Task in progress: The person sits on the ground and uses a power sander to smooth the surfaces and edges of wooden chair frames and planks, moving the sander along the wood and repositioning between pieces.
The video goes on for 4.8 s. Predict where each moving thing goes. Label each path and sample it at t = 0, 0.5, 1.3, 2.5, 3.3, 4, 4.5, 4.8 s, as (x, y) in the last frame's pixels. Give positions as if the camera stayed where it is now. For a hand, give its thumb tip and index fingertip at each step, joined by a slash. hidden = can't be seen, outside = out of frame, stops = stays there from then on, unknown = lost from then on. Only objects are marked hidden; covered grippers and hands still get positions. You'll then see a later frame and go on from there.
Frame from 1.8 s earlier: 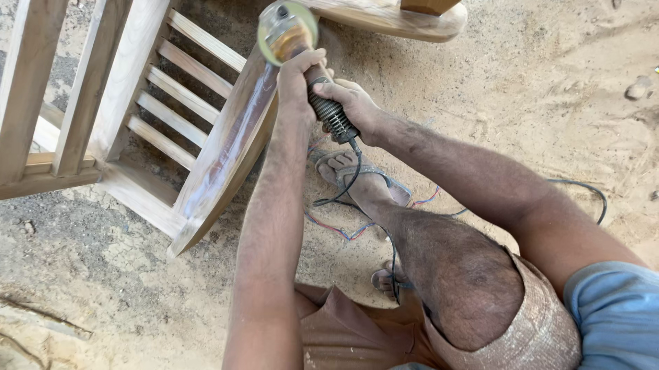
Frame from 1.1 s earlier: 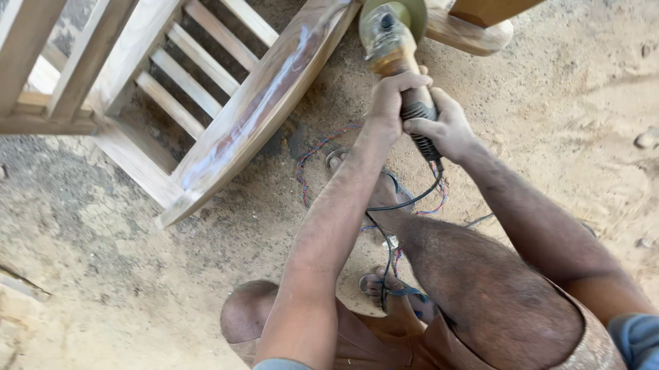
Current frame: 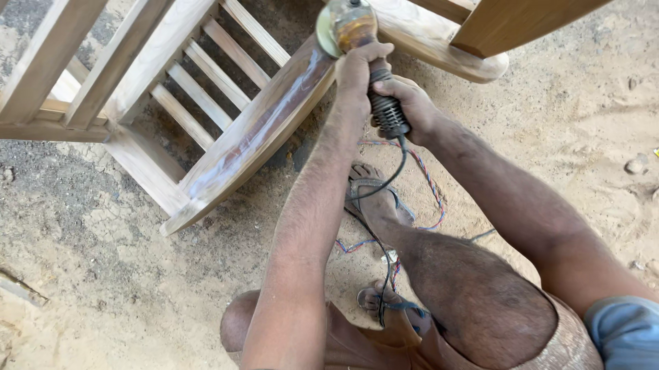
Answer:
left hand: (389, 48)/(379, 49) (366, 67)/(355, 67) (370, 69)/(363, 69) (348, 91)/(341, 90) (310, 142)/(305, 138) (280, 177)/(276, 172) (232, 210)/(233, 204) (212, 217)/(216, 212)
right hand: (379, 86)/(373, 90) (360, 100)/(352, 109) (363, 102)/(355, 107) (345, 122)/(339, 130) (313, 172)/(310, 173) (289, 202)/(287, 200) (242, 236)/(247, 235) (229, 240)/(237, 238)

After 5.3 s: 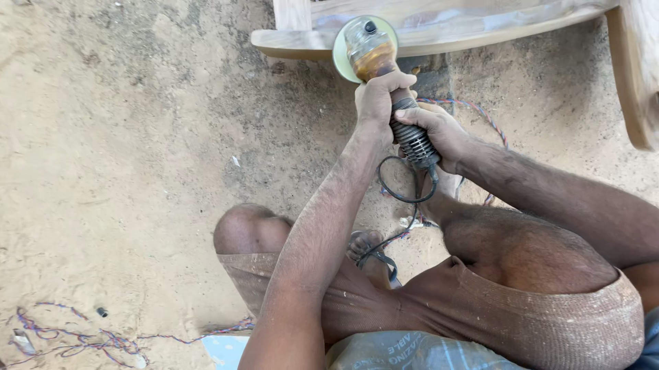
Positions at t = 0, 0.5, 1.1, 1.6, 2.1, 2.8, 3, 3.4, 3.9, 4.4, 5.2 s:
left hand: (407, 78)/(399, 78) (460, 85)/(453, 87) (404, 81)/(398, 82) (517, 92)/(505, 94) (482, 85)/(471, 83) (596, 75)/(572, 76) (577, 77)/(547, 72) (545, 80)/(520, 70) (506, 82)/(490, 72) (522, 97)/(506, 94) (411, 73)/(403, 71)
right hand: (400, 114)/(394, 119) (449, 118)/(439, 122) (403, 114)/(393, 120) (499, 122)/(474, 132) (476, 119)/(455, 120) (580, 100)/(537, 107) (553, 103)/(515, 110) (524, 106)/(488, 114) (487, 109)/(459, 118) (506, 133)/(485, 139) (405, 110)/(389, 113)

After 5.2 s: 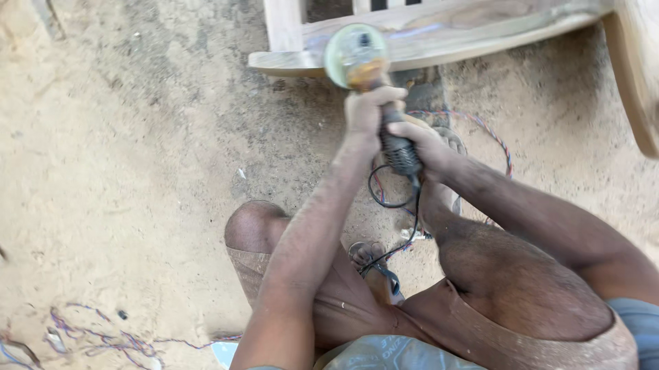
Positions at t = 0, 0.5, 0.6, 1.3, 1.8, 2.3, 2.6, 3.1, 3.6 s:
left hand: (399, 90)/(392, 88) (376, 69)/(370, 70) (386, 71)/(379, 72) (465, 82)/(459, 86) (338, 77)/(337, 76) (383, 78)/(380, 79) (352, 80)/(350, 80) (497, 85)/(475, 82) (517, 97)/(507, 98)
right hand: (396, 125)/(382, 127) (379, 105)/(375, 112) (389, 106)/(384, 114) (459, 116)/(440, 127) (343, 109)/(339, 116) (377, 112)/(366, 125) (359, 112)/(354, 119) (490, 123)/(470, 132) (499, 131)/(475, 132)

